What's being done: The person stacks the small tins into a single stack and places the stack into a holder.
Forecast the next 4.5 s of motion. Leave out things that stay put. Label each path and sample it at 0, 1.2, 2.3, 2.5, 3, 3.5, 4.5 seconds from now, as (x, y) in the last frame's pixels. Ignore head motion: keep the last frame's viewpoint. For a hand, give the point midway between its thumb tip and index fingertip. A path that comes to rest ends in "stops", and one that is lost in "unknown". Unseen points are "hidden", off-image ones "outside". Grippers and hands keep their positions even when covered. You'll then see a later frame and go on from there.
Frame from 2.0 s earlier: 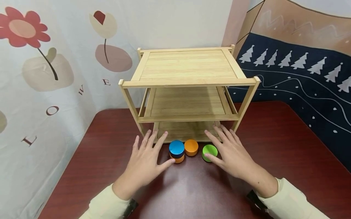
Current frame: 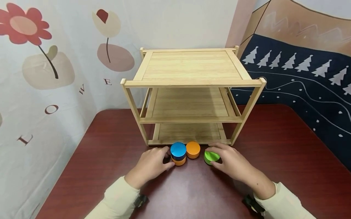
green round tin: (212, 156) (211, 156) (211, 157) (211, 156) (209, 156) (207, 156) (201, 153)
right hand: (203, 157) (204, 158) (204, 158) (204, 158) (203, 159) (200, 160) (194, 156)

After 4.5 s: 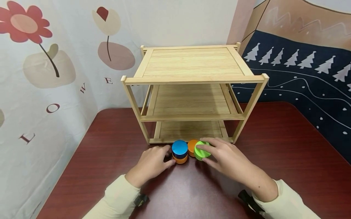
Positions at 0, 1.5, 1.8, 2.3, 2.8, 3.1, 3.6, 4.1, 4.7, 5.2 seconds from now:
green round tin: (202, 151) (200, 148) (199, 148) (196, 147) (196, 146) (195, 146) (193, 146) (191, 145) (187, 145) (184, 143)
right hand: (196, 154) (193, 152) (191, 151) (189, 150) (188, 150) (187, 150) (186, 149) (183, 149) (179, 148) (177, 147)

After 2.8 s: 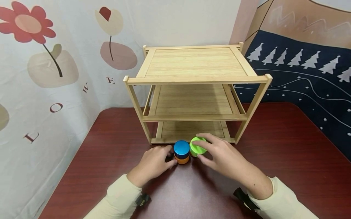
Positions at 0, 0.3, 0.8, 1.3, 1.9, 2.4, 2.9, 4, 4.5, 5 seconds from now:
green round tin: (198, 147) (197, 147) (195, 146) (193, 146) (189, 145) (186, 144) (184, 144) stops
right hand: (190, 150) (189, 150) (188, 150) (185, 150) (181, 149) (179, 147) (176, 147) (174, 146) (174, 146) (178, 142)

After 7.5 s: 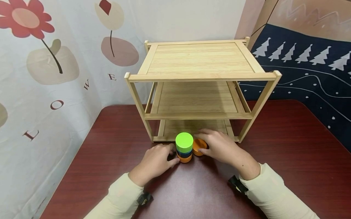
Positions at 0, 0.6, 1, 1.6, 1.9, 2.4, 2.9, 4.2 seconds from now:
right hand: (191, 143) (192, 145) (192, 146) (191, 148) (192, 149) (192, 149) (193, 150) (196, 147)

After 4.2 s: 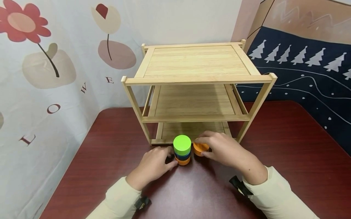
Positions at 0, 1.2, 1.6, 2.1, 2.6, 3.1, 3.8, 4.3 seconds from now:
orange round tin: (201, 147) (200, 139) (200, 136) (199, 134) (198, 134) (198, 132) (194, 132) (191, 134)
right hand: (194, 149) (193, 141) (192, 138) (191, 136) (191, 136) (190, 135) (188, 136) (185, 137)

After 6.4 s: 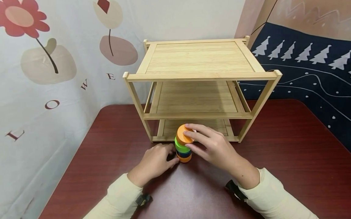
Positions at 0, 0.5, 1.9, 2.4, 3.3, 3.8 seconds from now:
right hand: (179, 140) (179, 140) (178, 140) (181, 137) (190, 129) (194, 127)

